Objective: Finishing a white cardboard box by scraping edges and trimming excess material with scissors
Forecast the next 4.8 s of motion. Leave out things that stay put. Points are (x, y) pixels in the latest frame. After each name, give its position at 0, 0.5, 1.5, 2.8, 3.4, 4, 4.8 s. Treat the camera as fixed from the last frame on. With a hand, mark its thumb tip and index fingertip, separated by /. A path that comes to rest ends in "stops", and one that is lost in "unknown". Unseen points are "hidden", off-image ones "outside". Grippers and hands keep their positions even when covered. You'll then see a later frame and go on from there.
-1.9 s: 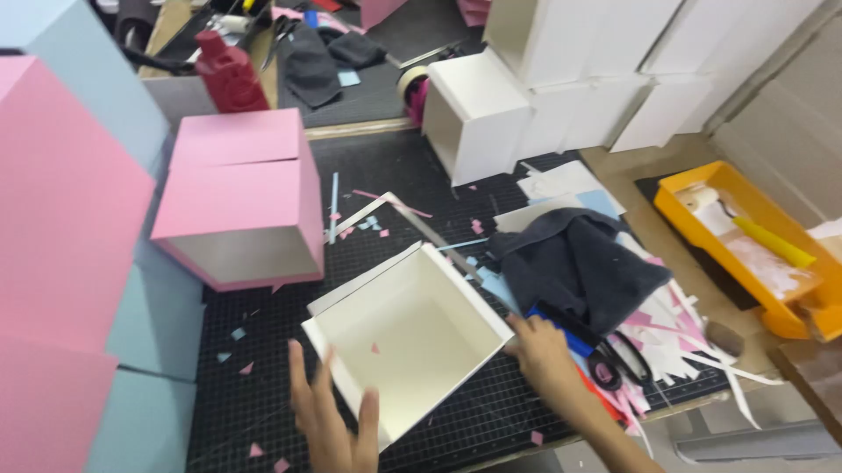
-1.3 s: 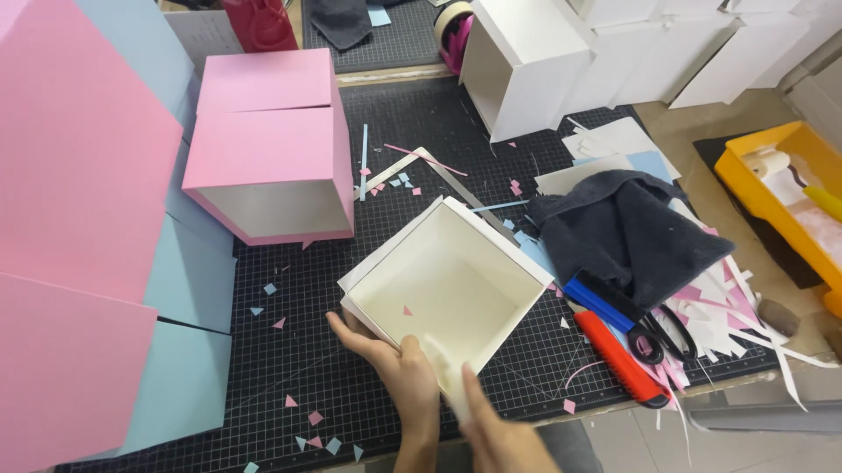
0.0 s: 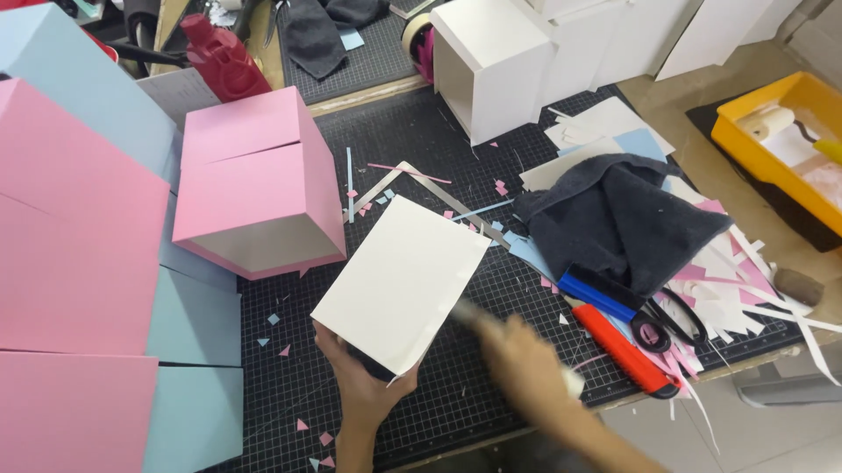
white cardboard box: (400, 286) (402, 283) (399, 284) (378, 289) (398, 280) (407, 273) (406, 273)
white bone folder: (513, 344) (493, 388) (499, 359) (480, 384) (513, 323) (464, 376) (479, 362)
left hand: (417, 358)/(312, 315) (420, 358)/(321, 309) (412, 363)/(312, 304) (329, 336)/(373, 325) (409, 350)/(320, 316) (418, 347)/(321, 300) (420, 349)/(322, 297)
right hand: (491, 348)/(457, 315) (479, 370)/(444, 331) (472, 348)/(451, 322) (450, 382)/(436, 356) (488, 323)/(476, 288) (454, 359)/(435, 352) (472, 359)/(446, 340)

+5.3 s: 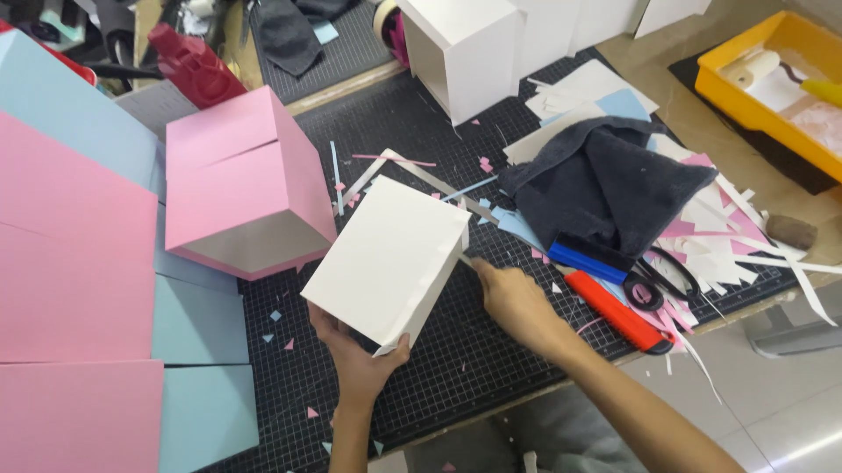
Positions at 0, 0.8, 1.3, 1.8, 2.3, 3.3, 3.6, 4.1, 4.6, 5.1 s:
white cardboard box: (387, 264) (424, 309) (421, 307) (418, 306) (425, 311) (419, 297) (424, 302) (412, 302) (417, 299) (420, 308)
white bone folder: (497, 284) (546, 323) (583, 353) (454, 467) (570, 297) (513, 448) (513, 448) (513, 448) (546, 342) (582, 288)
left hand: (408, 339)/(310, 297) (434, 240)/(453, 245) (499, 324)/(517, 233) (483, 267)/(505, 234) (502, 356)/(510, 250) (474, 326)/(489, 334) (466, 349)/(465, 348) (417, 376)/(424, 379) (394, 382)/(402, 390) (472, 420)/(458, 385)
right hand: (490, 300)/(459, 273) outside/(521, 461) (578, 349)/(571, 317) (477, 438)/(450, 410) (574, 286)/(566, 262) (537, 307)/(493, 322) (538, 310)/(494, 316) (438, 362)/(433, 370) (547, 328)/(546, 291) (585, 299)/(587, 288)

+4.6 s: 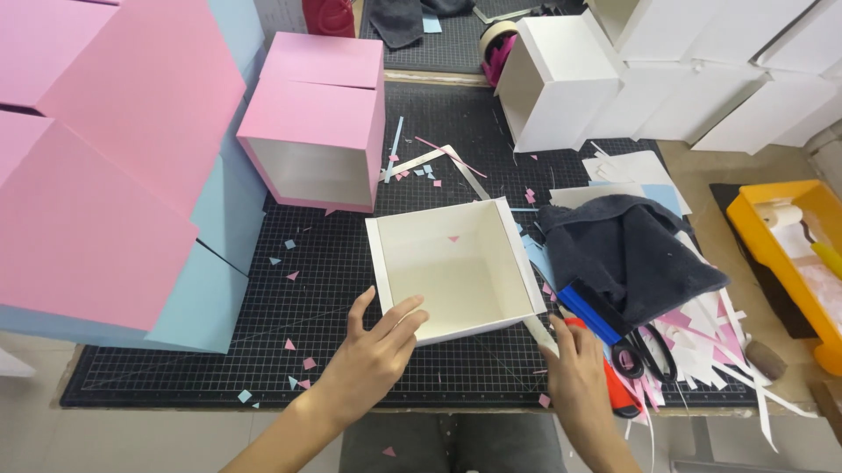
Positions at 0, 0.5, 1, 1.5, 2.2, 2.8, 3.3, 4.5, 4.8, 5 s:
white cardboard box: (454, 272) (457, 278) (455, 272) (452, 274) (458, 267) (452, 236) (456, 232) (455, 233) (453, 239) (452, 241)
white bone folder: (553, 352) (597, 320) (487, 376) (503, 340) (593, 323) (526, 332) (518, 338) (546, 296) (546, 298) (542, 287)
left hand: (404, 336)/(408, 346) (474, 387)/(462, 359) (473, 366)/(461, 332) (473, 368)/(444, 338) (423, 215)/(458, 190) (505, 260)/(497, 186) (509, 260)/(491, 182) (502, 262)/(491, 185) (498, 264)/(489, 187) (493, 264)/(488, 186)
right hand: (540, 351)/(553, 317) (585, 337)/(587, 330) (521, 420)/(501, 364) (523, 373)/(514, 331) (581, 347)/(578, 315) (499, 336)/(490, 303) (484, 339)/(473, 306) (511, 284)/(505, 267) (514, 287)/(506, 272) (520, 285)/(510, 275)

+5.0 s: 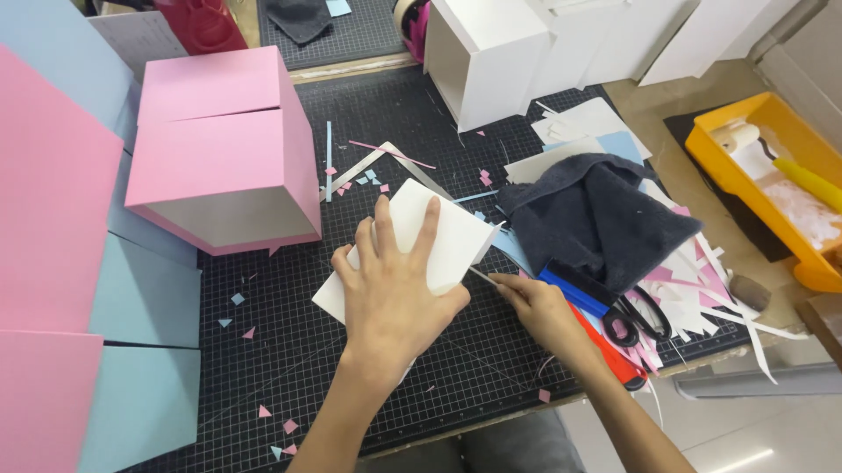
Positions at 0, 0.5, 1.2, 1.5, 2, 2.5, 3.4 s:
white cardboard box: (407, 269) (408, 265) (425, 249) (424, 248) (425, 250) (424, 252) (421, 257)
white bone folder: (516, 300) (524, 316) (500, 357) (503, 357) (492, 366) (526, 321) (493, 366)
left hand: (459, 283)/(432, 198) (463, 288)/(439, 198) (459, 284)/(448, 190) stops
right hand: (495, 285)/(483, 274) (493, 313)/(473, 278) (469, 365)/(442, 332) (471, 364)/(443, 331) (431, 362)/(438, 359) (488, 329)/(466, 293) (452, 360)/(429, 335)

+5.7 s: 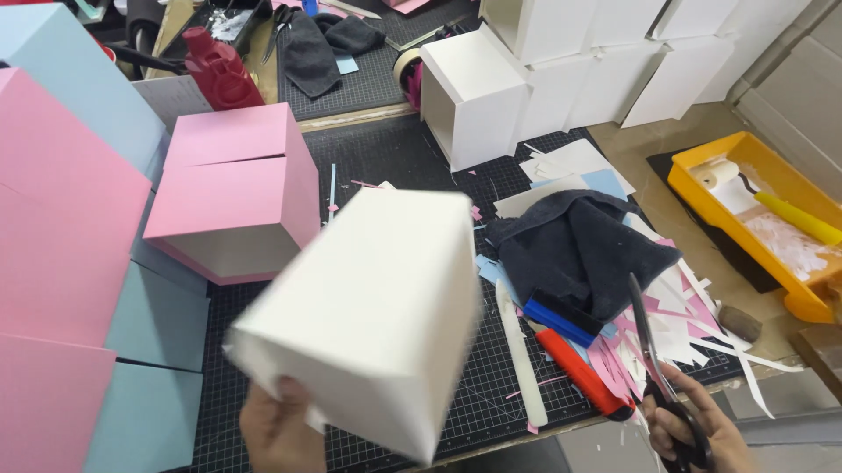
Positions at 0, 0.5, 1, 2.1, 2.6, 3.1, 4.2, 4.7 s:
white cardboard box: (368, 315) (432, 341) (441, 353) (448, 360) (443, 342) (454, 348) (448, 341) (449, 343)
black-handled scissors: (658, 374) (568, 419) (569, 428) (562, 416) (592, 402) hidden hidden (440, 465)
left hand: (310, 381)/(338, 377) (454, 403)/(475, 402) (481, 396)/(481, 401) (484, 383)/(485, 390) (501, 414)/(479, 409) (471, 382)/(441, 372) (473, 374)/(444, 369) (473, 375)/(445, 365)
right hand: (659, 423)/(661, 367) outside/(571, 407) outside/(567, 430) (543, 464)/(563, 424) (649, 439)/(586, 403) unknown

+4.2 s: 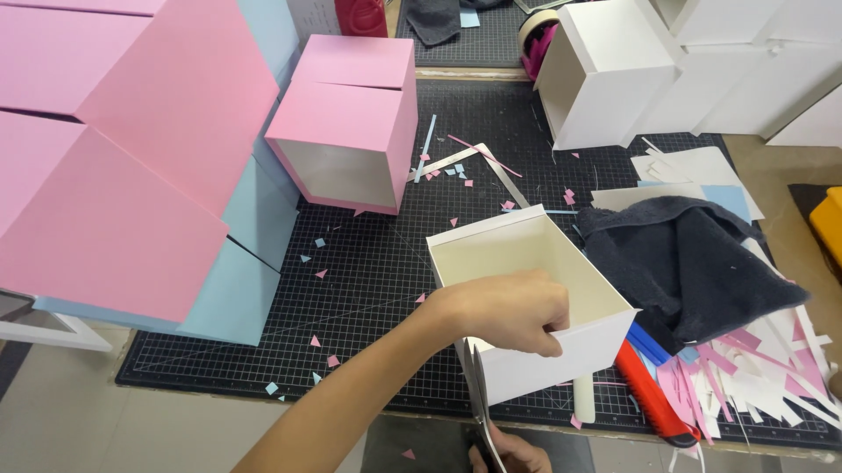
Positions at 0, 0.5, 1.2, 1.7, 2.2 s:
white cardboard box: (529, 305) (530, 307) (461, 285) (474, 308) (483, 333)
black-handled scissors: hidden (485, 420) (585, 439) (587, 416) (594, 406)
left hand: (546, 345)/(520, 330) (546, 345)/(521, 326) (524, 256)/(510, 246) (513, 363)/(494, 360) (516, 367)/(498, 361)

